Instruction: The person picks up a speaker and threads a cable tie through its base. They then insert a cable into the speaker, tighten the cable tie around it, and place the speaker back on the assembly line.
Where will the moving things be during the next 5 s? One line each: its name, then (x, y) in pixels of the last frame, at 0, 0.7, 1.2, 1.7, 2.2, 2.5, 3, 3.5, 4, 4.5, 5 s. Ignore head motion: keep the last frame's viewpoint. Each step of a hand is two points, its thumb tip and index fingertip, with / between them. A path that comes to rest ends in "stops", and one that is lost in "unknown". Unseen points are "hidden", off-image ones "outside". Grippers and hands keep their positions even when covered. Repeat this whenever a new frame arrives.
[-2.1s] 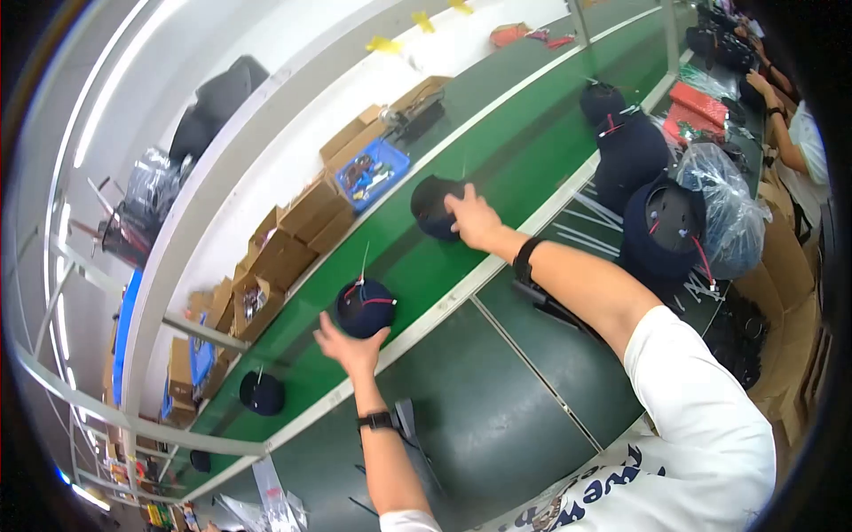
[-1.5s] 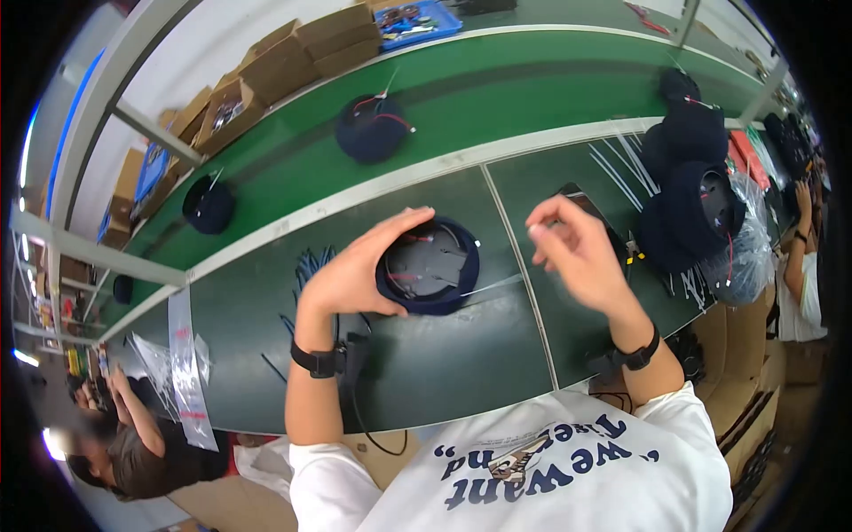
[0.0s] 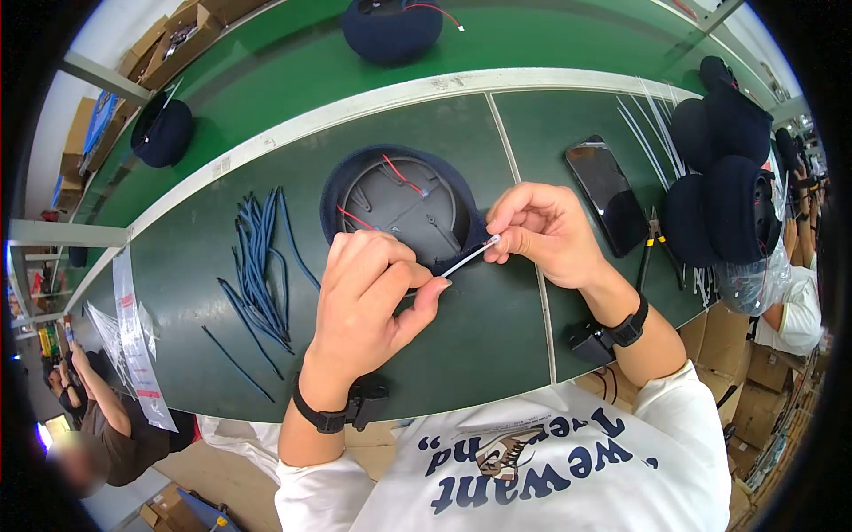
round navy fabric speaker: (399, 210) (399, 210) (403, 216) (406, 226) (445, 232) (458, 224) (464, 226) (465, 226) (466, 232) (468, 245) (473, 246)
white cable tie: (470, 255) (477, 253) (489, 263) (513, 289) (525, 298) (512, 267) (510, 279) hidden hidden hidden hidden
left hand: (436, 285)/(422, 282) (447, 280)/(439, 263) (455, 278)/(471, 262) (456, 280)/(453, 274) (447, 317)/(396, 163) (467, 307)/(415, 154) (468, 317)/(425, 160) (472, 302)/(416, 167) (481, 309)/(436, 165) (485, 315)/(426, 165) (482, 318)/(425, 175)
right hand: (495, 241)/(487, 226) (479, 264)/(471, 246) (496, 280)/(505, 269) (567, 318)/(583, 301) (503, 205)/(500, 170) (466, 198)/(474, 183) (504, 209)/(517, 192) (439, 251)/(443, 239) (457, 245)/(470, 246) (450, 249)/(463, 240) (459, 241)/(473, 235)

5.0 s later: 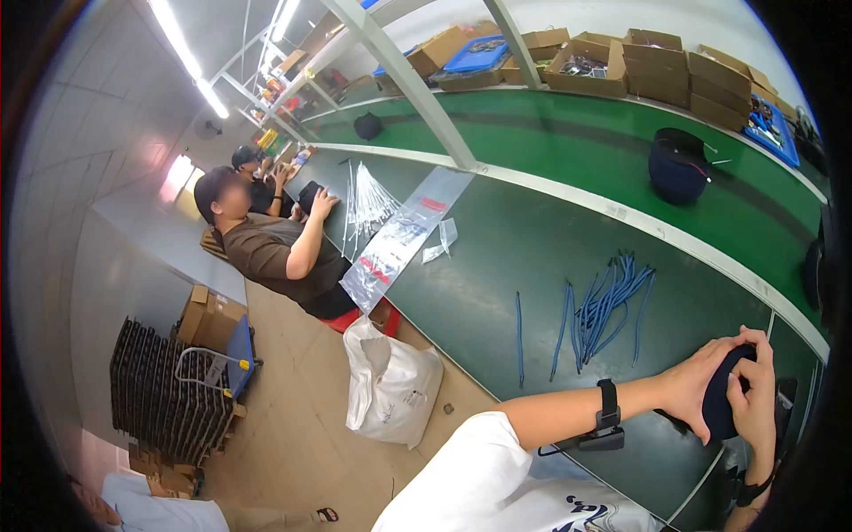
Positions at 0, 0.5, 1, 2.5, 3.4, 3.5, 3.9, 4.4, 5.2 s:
round navy fabric speaker: (729, 392) (735, 392) (735, 387) (746, 382) (740, 381) (746, 379) (732, 375) (722, 381) (722, 381)
short blue braided cable: hidden hidden hidden hidden hidden hidden hidden (670, 299) (734, 350)
left hand: (693, 440)/(741, 337) (701, 441)/(744, 336) (699, 429)/(743, 334) (714, 429)/(732, 427) (705, 426)/(744, 324) (705, 423)/(738, 340) (720, 413)/(737, 407) (662, 314)/(666, 306) (770, 372)/(777, 364)
right hand: (731, 383)/(738, 385) (736, 390)/(745, 386) (786, 385)/(789, 373) (733, 445)/(738, 449) (717, 436)/(771, 365) (737, 433)/(783, 372) (732, 431)/(740, 429) unknown

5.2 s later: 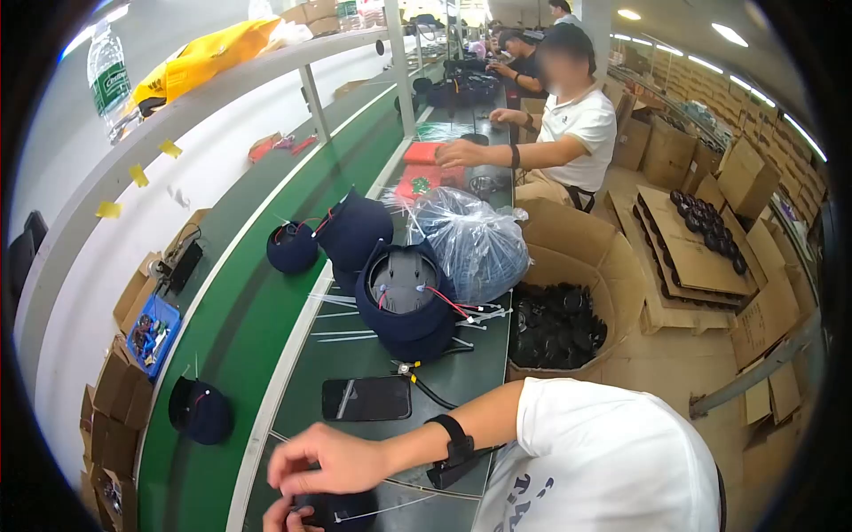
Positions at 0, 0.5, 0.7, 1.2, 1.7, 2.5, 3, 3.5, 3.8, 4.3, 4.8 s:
round navy fabric speaker: (339, 505) (339, 505) (339, 505) (354, 505) (348, 497) (341, 497) (240, 502) (200, 450) stops
round navy fabric speaker: (201, 410) (201, 410) (201, 410) (201, 410) (201, 410) (201, 410) (201, 410) (230, 365) (293, 470) (297, 502) (308, 502)
white cable tie: (386, 508) (386, 508) (386, 508) (380, 428) (367, 447) (358, 449) (228, 445) (178, 417) stops
white cable tie: (184, 439) (184, 439) (184, 439) hidden hidden hidden hidden (218, 325) (294, 435) (333, 497) (343, 495)
short blue braided cable: outside (270, 523) (270, 525) (303, 509) (333, 504) (334, 495) (238, 484) (219, 467) (207, 455) (190, 437) (190, 437)
left hand: (290, 513)/(285, 494) (305, 508)/(292, 512) (320, 512)/(287, 510) outside/(308, 492) (382, 509)/(331, 506) (385, 508)/(325, 503) (289, 508)/(207, 510) (229, 471)/(160, 481) (315, 495)/(235, 470) (328, 518)/(306, 507) (340, 513)/(330, 512)
right hand: (285, 485)/(278, 484) (303, 499)/(298, 496) (305, 502)/(298, 499) (356, 505)/(350, 502) (387, 509)/(384, 505) (377, 503)/(368, 501) (275, 409)/(281, 399) (236, 372)/(233, 358) (315, 501)/(307, 489) (335, 491)/(321, 491) (338, 491)/(331, 489)

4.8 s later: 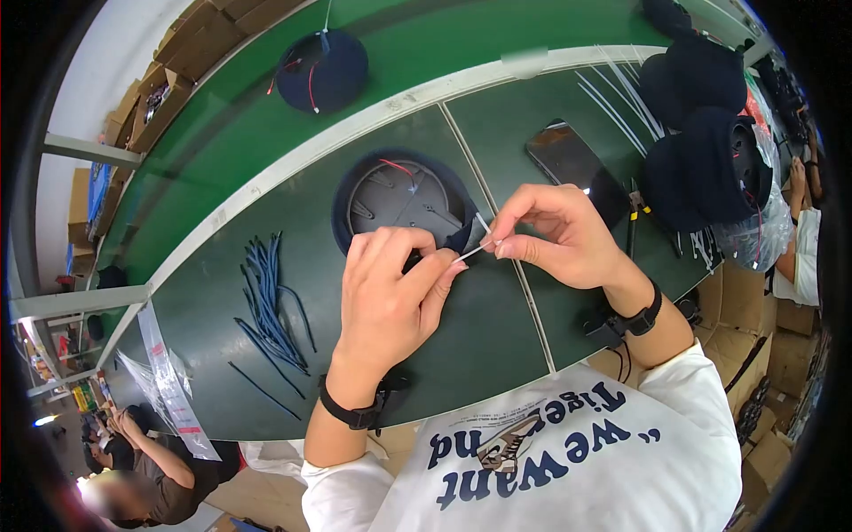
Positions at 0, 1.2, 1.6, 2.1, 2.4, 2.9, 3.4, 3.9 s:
round navy fabric speaker: (403, 213) (434, 221) (428, 214) (448, 221) (450, 221) (458, 232) (470, 231) (465, 238)
white cable tie: (474, 249) (518, 241) (474, 243) (498, 289) (513, 286) (520, 308) (530, 303) (511, 314)
left hand: (457, 269)/(449, 260) (423, 362)/(331, 225) (437, 296)/(372, 170) (456, 303)/(399, 161) (469, 300)/(391, 159) (471, 305)/(412, 167) (481, 304)/(414, 165) (472, 313)/(417, 169)
right hand: (498, 248)/(495, 238) (552, 156)/(520, 142) (489, 261)/(468, 155) (500, 260)/(482, 139) (460, 187)/(468, 169) (463, 192)/(472, 183) (455, 186)/(473, 184) (526, 251)/(501, 136)

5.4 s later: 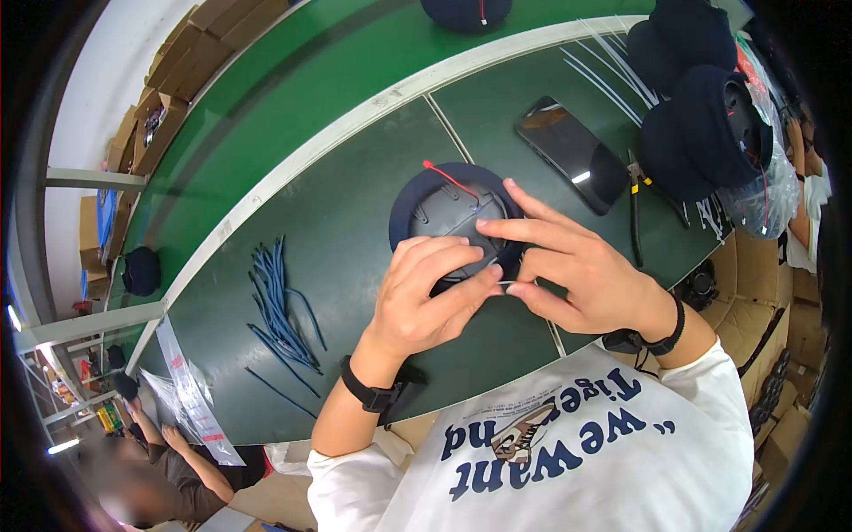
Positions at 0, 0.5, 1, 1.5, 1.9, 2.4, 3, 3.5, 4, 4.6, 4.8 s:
white cable tie: (507, 283) (514, 302) (518, 310) (513, 309) (525, 280) (516, 280) (506, 302) (519, 282) (526, 284) stops
short blue braided cable: hidden hidden hidden hidden hidden hidden hidden hidden (234, 288) (474, 231) (453, 218)
left hand: (487, 288)/(493, 272) (423, 286)/(417, 251) (444, 262)/(434, 265) (485, 298)/(409, 184) (487, 286)/(424, 208) (500, 303)/(501, 273) (478, 297)/(422, 230) (418, 280)/(348, 193) (247, 290)/(238, 288) (431, 239)/(444, 211) (440, 228)/(449, 175)
right hand: (520, 291)/(534, 282) (525, 237)/(515, 221) (489, 248)/(495, 217) (487, 209)/(458, 166) (487, 196)/(462, 165) (526, 282)/(540, 276) (560, 242)/(544, 217) (495, 283)/(474, 144) (510, 228)/(482, 204) (553, 139)/(539, 119) (473, 218)/(461, 203)

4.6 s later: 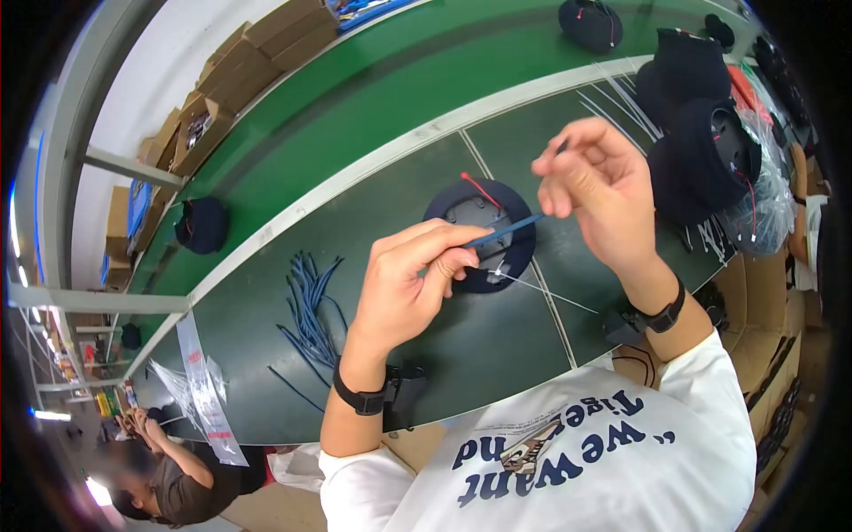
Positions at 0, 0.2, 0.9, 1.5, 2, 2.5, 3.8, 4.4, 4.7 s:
round navy fabric speaker: (479, 235) (479, 235) (479, 235) (490, 247) (504, 242) (499, 240) (494, 239) (484, 228) (390, 126)
white cable tie: (541, 290) (541, 290) (541, 290) (533, 270) (596, 228) (586, 223) (582, 212) (568, 197) (430, 64)
short blue braided cable: (501, 233) (484, 225) (494, 236) (562, 242) (550, 280) (548, 287) (544, 277) (526, 266) (406, 116)
left hand: (465, 241)/(477, 220) (472, 235)/(483, 190) (475, 239)/(486, 207) (468, 304)/(464, 213) (514, 289)/(494, 239) (507, 281)/(485, 240) (508, 279)/(483, 240) (508, 276)/(464, 219) (428, 157)/(346, 110)
right hand: (558, 162)/(549, 148) (499, 225)/(490, 213) (493, 228)/(485, 224) (536, 238)/(527, 227) (534, 280)/(537, 274) (526, 283)/(526, 273) (526, 275)/(526, 266) (519, 265)/(514, 247) (534, 225)/(530, 215)

